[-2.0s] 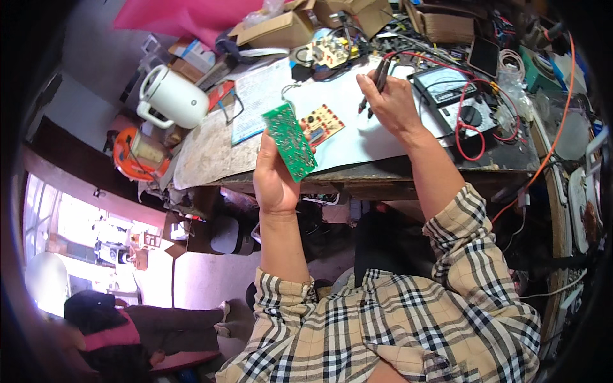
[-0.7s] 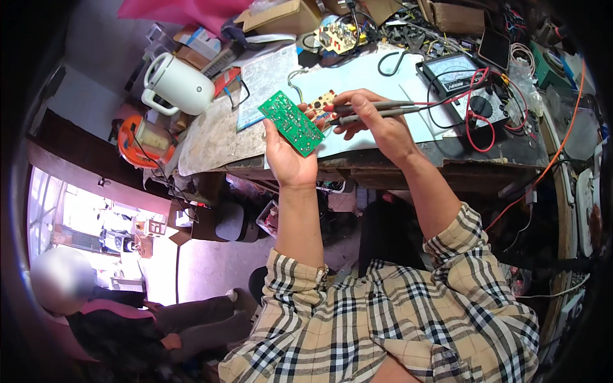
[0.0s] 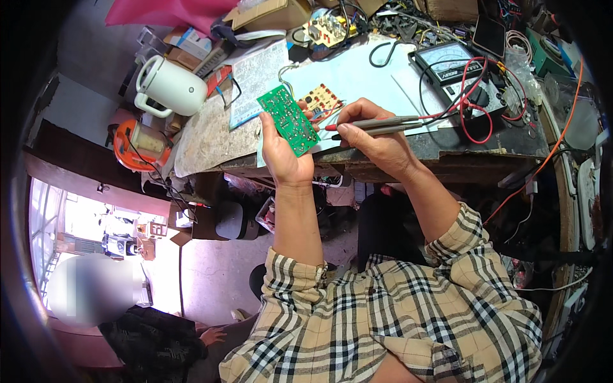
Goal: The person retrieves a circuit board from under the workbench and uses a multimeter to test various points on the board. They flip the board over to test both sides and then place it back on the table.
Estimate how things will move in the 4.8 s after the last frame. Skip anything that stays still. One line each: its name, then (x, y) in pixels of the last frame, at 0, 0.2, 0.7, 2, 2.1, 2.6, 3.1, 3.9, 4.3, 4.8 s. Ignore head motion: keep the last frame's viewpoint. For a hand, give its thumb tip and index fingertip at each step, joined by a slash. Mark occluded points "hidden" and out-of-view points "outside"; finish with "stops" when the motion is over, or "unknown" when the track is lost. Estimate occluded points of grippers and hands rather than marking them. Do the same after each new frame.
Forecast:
narrow green-backed circuit board: (288, 121) (289, 120) (292, 121) (300, 120) (301, 120) (300, 121) (300, 122) (296, 126) (299, 99) (331, 118)
pair of multimeter probes: (374, 125) (373, 125) (367, 130) (371, 128) (372, 129) (373, 130) (373, 130) (364, 131) (388, 112) (387, 111)
left hand: (258, 115)/(288, 100) (259, 115)/(286, 101) (263, 108)/(291, 103) (274, 104)/(299, 99) (274, 104)/(299, 100) (271, 107)/(299, 101) (272, 108)/(298, 101) (268, 112)/(294, 102) (316, 108)/(276, 92) (349, 134)/(291, 88)
right hand: (341, 128)/(338, 123) (342, 124)/(335, 123) (338, 130)/(330, 132) (334, 136)/(331, 136) (332, 137)/(331, 138) (334, 133)/(334, 136) (331, 138)/(335, 137) (330, 138)/(333, 138) (365, 96)/(355, 91) (361, 97)/(351, 97)

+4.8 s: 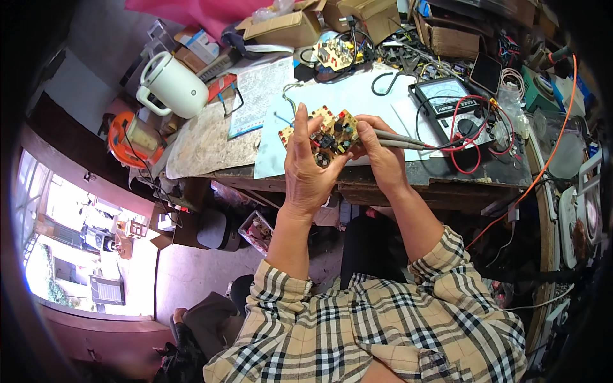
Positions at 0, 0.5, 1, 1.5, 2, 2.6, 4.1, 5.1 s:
narrow green-backed circuit board: (332, 140) (331, 135) (332, 135) (332, 134) (335, 134) (356, 126) (357, 118) (344, 113)
pair of multimeter probes: (385, 139) (390, 136) (391, 135) (391, 136) (392, 136) (415, 131) (423, 135) (415, 128)
left hand: (347, 157)/(300, 107) (329, 153)/(283, 124) (334, 161)/(305, 134) (328, 159)/(301, 134) (329, 158)/(303, 136) (349, 148)/(323, 123) (356, 142)/(332, 120) (346, 133)/(321, 114)
right hand: (362, 123)/(352, 122) (367, 120)/(360, 116) (369, 119)/(361, 116) (369, 119)/(359, 117) (371, 120)/(361, 116) (388, 113)/(382, 109) (402, 124)/(399, 119) (397, 121)/(404, 116)

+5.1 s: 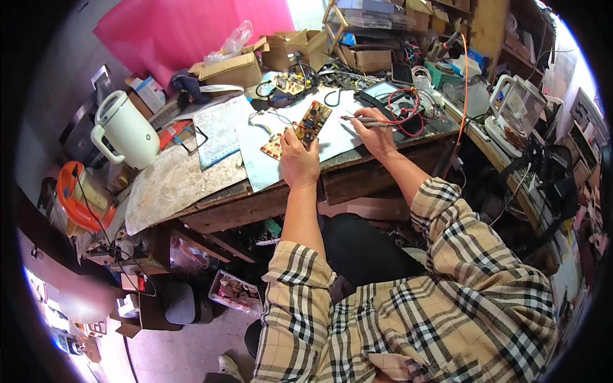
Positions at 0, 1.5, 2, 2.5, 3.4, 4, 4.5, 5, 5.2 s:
narrow green-backed circuit board: (311, 124) (297, 124) (292, 125) (306, 124) (325, 129) stops
pair of multimeter probes: (369, 122) (314, 90) (311, 100) (328, 89) stops
left hand: (316, 141)/(291, 129) (302, 143)/(279, 138) (299, 145)/(276, 140) (314, 144)/(286, 134) (323, 147)/(308, 137) stops
right hand: (354, 120)/(358, 115) (306, 98)/(313, 104) (302, 109)/(313, 119) (313, 95)/(315, 98) stops

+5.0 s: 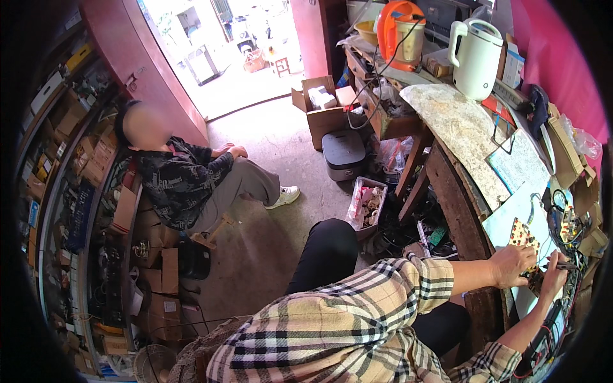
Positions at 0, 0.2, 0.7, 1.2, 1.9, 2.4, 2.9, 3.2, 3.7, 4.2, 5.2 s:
pair of multimeter probes: (563, 265) (563, 266) (559, 266) (555, 261) (550, 252) (550, 248) (554, 250) (554, 249) (555, 247) (557, 251) (561, 249)
left hand: (522, 282)/(528, 263) (522, 282)/(528, 263) (521, 283)/(529, 264) (524, 272)/(532, 265) (525, 266)/(532, 261) (521, 262)/(529, 261) (537, 271)/(535, 264) (542, 264)/(536, 265) (531, 237)/(531, 239) (533, 232)/(531, 238) (541, 271)/(538, 265)
right hand: (557, 252)/(555, 254) (556, 252)/(555, 253) (555, 253)/(552, 257) (552, 248)/(549, 255) (549, 239)/(549, 246) (546, 238)/(545, 245) (553, 241)/(551, 249) (554, 246)/(553, 252) (550, 246)/(550, 252) (552, 244)/(551, 248) (559, 242)/(556, 248)

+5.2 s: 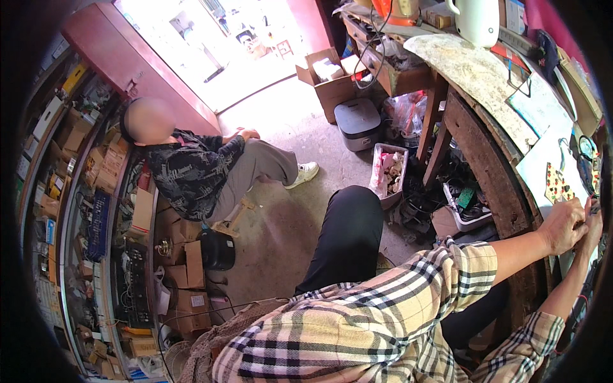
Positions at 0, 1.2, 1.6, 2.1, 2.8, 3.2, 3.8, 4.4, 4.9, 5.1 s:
pair of multimeter probes: (594, 207) (592, 204) (591, 203) (592, 205) (594, 204) (599, 206) hidden (592, 191) (595, 189) (603, 203)
left hand: (580, 230)/(577, 223) (575, 226)/(574, 223) (572, 223)/(572, 219) (578, 220)/(577, 213) (577, 211)/(576, 207) (573, 204)/(573, 201) (557, 186)/(560, 183) (545, 147)/(547, 148) (553, 204)/(557, 192) (554, 184)/(557, 173)

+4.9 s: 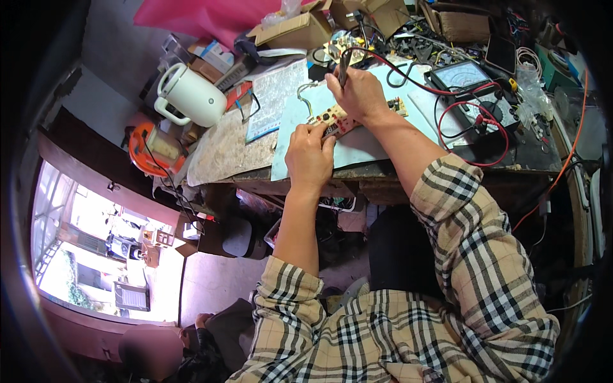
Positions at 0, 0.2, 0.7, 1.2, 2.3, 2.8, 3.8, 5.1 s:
square circuit board with digit display: (332, 122) (322, 117) (262, 114) (274, 113) (262, 102) (341, 132) (344, 155) (344, 155)
pair of multimeter probes: (344, 70) (356, 62) (353, 66) (353, 65) (359, 67) (369, 61) (345, 85) (396, 85)
left hand: (333, 139)/(325, 129) (313, 133)/(307, 125) (242, 123)/(253, 109) (255, 125)/(263, 109) (238, 127)/(247, 109) (313, 151)/(317, 139) (338, 82)/(332, 68) (348, 102)/(353, 98)
right hand: (329, 77)/(339, 82) (339, 58)/(346, 64) (333, 64)/(339, 70) (330, 60)/(335, 67) (341, 63)/(337, 69) (344, 56)/(345, 55) (339, 81)/(337, 79) (365, 84)/(367, 87)

